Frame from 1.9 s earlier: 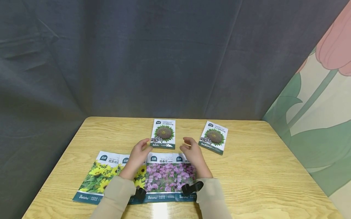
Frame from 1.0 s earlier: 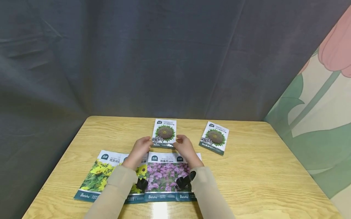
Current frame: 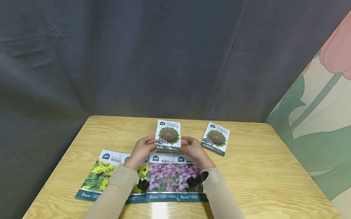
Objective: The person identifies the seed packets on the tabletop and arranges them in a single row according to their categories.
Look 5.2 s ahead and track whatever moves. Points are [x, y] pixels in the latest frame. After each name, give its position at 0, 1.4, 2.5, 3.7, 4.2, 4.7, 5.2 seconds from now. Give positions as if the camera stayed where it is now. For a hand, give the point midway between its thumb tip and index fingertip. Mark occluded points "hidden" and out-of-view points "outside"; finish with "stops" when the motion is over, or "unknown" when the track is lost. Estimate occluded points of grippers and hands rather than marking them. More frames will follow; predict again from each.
white seed packet with large sunflower head: [168, 136] [202, 163] [216, 176] stops
left hand: [160, 141] [192, 170] [208, 184] [208, 184] [208, 184] [210, 177] [206, 157]
right hand: [184, 143] [218, 153] [225, 157] [226, 158] [226, 159] [229, 156] [233, 150]

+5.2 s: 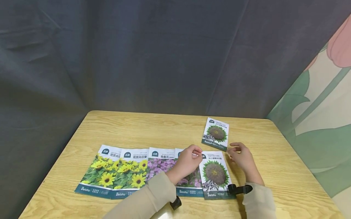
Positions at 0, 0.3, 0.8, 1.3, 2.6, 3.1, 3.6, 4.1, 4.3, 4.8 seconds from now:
white seed packet with large sunflower head: [216, 134] [216, 134] [216, 134] [216, 134] [218, 134] [225, 140] [234, 152] [238, 160] [240, 165] [242, 174]
left hand: [206, 154] [202, 144] [205, 138] [207, 139] [209, 141] [217, 148] [227, 160] [234, 171] [236, 176] [239, 184]
right hand: [233, 147] [234, 146] [234, 145] [231, 146] [237, 143] [244, 150] [250, 152] [255, 160] [257, 164] [259, 172]

